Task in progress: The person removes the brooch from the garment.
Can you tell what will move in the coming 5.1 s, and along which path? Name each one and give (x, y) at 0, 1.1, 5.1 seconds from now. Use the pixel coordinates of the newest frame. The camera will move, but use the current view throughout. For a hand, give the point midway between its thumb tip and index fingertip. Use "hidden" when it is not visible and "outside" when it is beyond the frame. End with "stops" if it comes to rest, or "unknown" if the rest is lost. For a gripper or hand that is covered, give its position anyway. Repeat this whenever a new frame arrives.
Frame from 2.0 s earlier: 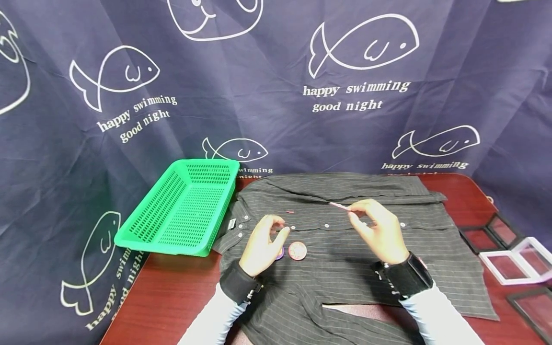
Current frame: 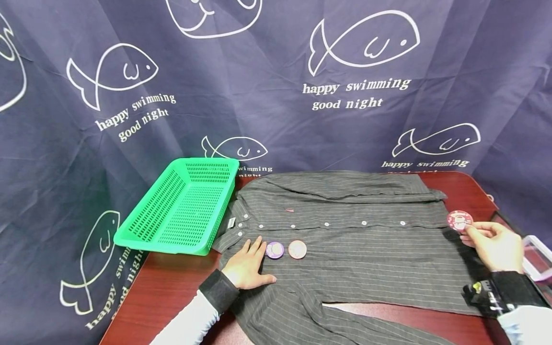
red round patterned badge: (460, 220) (480, 232) hidden
small black hinged display case: (492, 222) (492, 222) (472, 231)
right hand: (475, 229) (494, 243) (487, 235)

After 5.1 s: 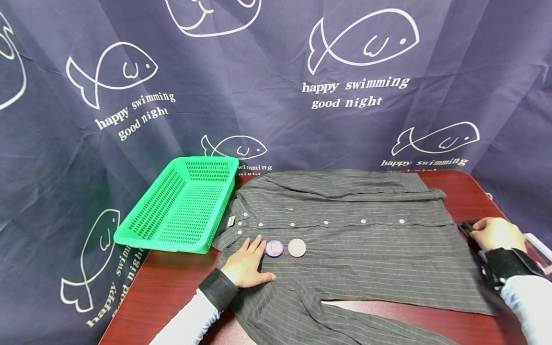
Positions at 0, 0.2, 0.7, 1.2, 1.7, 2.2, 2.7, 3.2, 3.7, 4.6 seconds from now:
small black hinged display case: (470, 229) (469, 229) (466, 229) (466, 229) (473, 231) (482, 235) stops
right hand: (486, 233) (484, 234) (482, 234) (480, 231) (447, 213) (394, 209) (345, 221) (312, 226) (293, 236) (285, 249)

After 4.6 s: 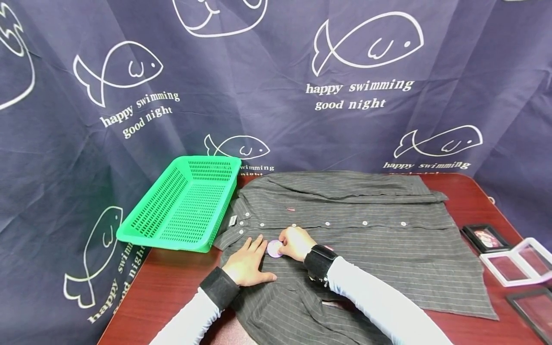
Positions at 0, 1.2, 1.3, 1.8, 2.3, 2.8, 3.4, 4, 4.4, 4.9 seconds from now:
purple round badge: (275, 248) (275, 249) (275, 249) (274, 248) (272, 252) (273, 257) (274, 260) stops
right hand: (286, 249) (285, 247) (284, 246) (282, 247) (283, 254) (286, 259) (285, 262) stops

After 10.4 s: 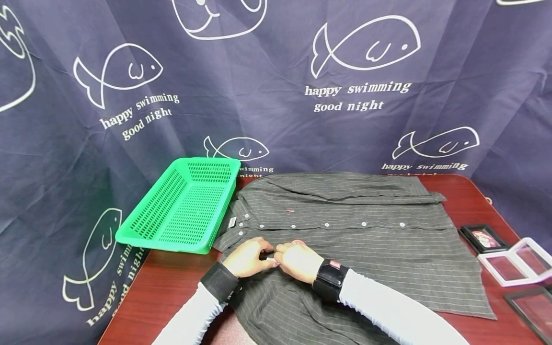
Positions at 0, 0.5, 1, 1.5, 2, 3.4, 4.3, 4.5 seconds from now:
purple round badge: (273, 260) (274, 255) (275, 253) (276, 253) (276, 253) (276, 254) (281, 259) (284, 256)
right hand: (287, 264) (287, 258) (286, 256) (286, 257) (287, 254) (290, 254) (295, 258) (298, 255)

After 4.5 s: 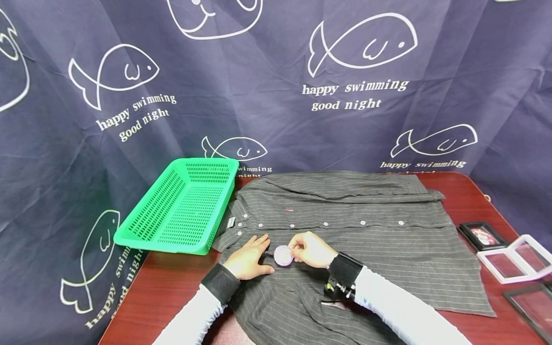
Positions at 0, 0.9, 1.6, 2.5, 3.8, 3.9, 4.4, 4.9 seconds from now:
purple round badge: (283, 256) (315, 225) (327, 212) (331, 210) (317, 222) stops
right hand: (297, 255) (328, 228) (340, 214) (345, 214) (333, 227) (333, 227) (332, 229) (333, 218)

